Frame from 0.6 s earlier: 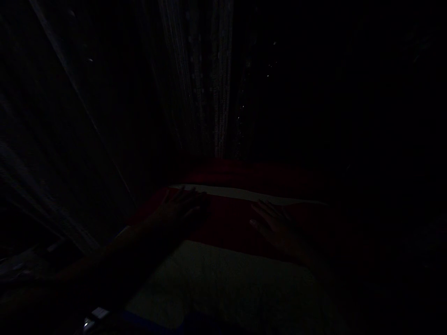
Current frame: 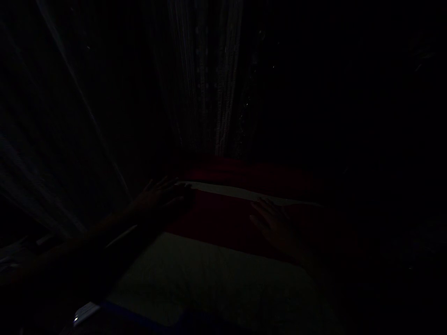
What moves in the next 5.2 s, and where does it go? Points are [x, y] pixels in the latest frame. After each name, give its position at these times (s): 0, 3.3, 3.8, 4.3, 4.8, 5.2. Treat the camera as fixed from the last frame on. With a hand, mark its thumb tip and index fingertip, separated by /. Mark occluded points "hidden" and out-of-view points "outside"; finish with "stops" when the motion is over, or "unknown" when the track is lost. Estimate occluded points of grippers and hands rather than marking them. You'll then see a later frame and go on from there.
left hand: [186, 198]/[190, 187] [259, 222]/[257, 203] [278, 234]/[275, 210] [238, 219]/[237, 200] stops
right hand: [252, 216]/[251, 203] [268, 215]/[265, 203] unknown

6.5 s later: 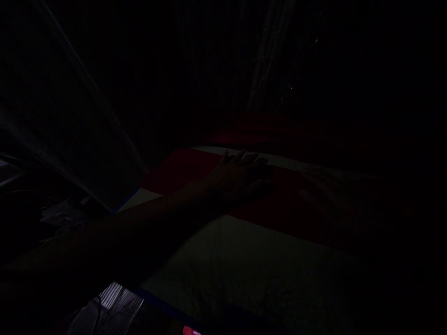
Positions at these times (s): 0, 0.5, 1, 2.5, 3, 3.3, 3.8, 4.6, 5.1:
right hand: [302, 191]/[298, 173] [302, 191]/[298, 170] [294, 197]/[290, 174] [284, 204]/[282, 174] [284, 202]/[282, 175] [284, 203]/[282, 174] [286, 202]/[283, 174] [297, 194]/[296, 170] [302, 190]/[297, 171]

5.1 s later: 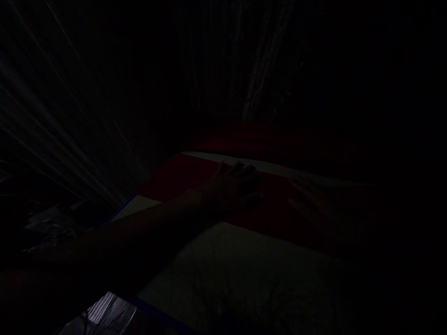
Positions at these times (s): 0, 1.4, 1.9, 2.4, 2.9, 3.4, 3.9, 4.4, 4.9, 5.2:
right hand: [294, 197]/[290, 179] [286, 202]/[282, 180] [287, 200]/[282, 177] [291, 197]/[287, 175] [288, 199]/[284, 179] [290, 197]/[286, 174] [289, 199]/[283, 179] [279, 209]/[275, 183] stops

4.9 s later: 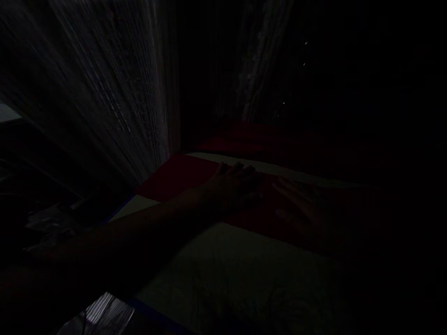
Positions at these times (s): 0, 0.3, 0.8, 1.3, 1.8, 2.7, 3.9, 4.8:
right hand: [276, 210]/[272, 185] [277, 211]/[273, 184] [278, 208]/[275, 180] [283, 208]/[279, 185] [280, 210]/[276, 184] [277, 215]/[275, 188] [287, 205]/[286, 181] [285, 201]/[282, 182]

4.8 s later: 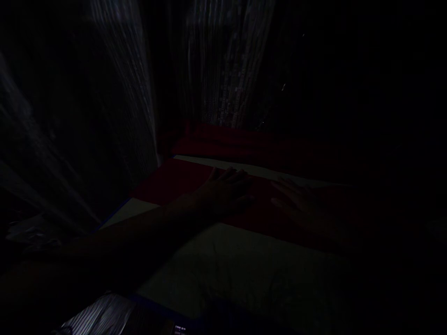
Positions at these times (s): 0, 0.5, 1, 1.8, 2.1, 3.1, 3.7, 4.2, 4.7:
left hand: [256, 200]/[253, 179] [252, 196]/[247, 177] [249, 192]/[243, 174] [254, 199]/[250, 183] [251, 196]/[245, 175] [253, 196]/[249, 176] [247, 193]/[244, 175] [248, 193]/[244, 175] [251, 195]/[248, 176]

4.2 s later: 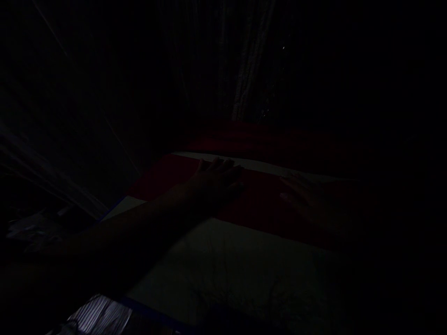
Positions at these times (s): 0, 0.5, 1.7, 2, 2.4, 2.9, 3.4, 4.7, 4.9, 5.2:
left hand: [249, 188]/[245, 170] [253, 190]/[249, 171] [259, 201]/[257, 176] [253, 191]/[250, 171] unknown

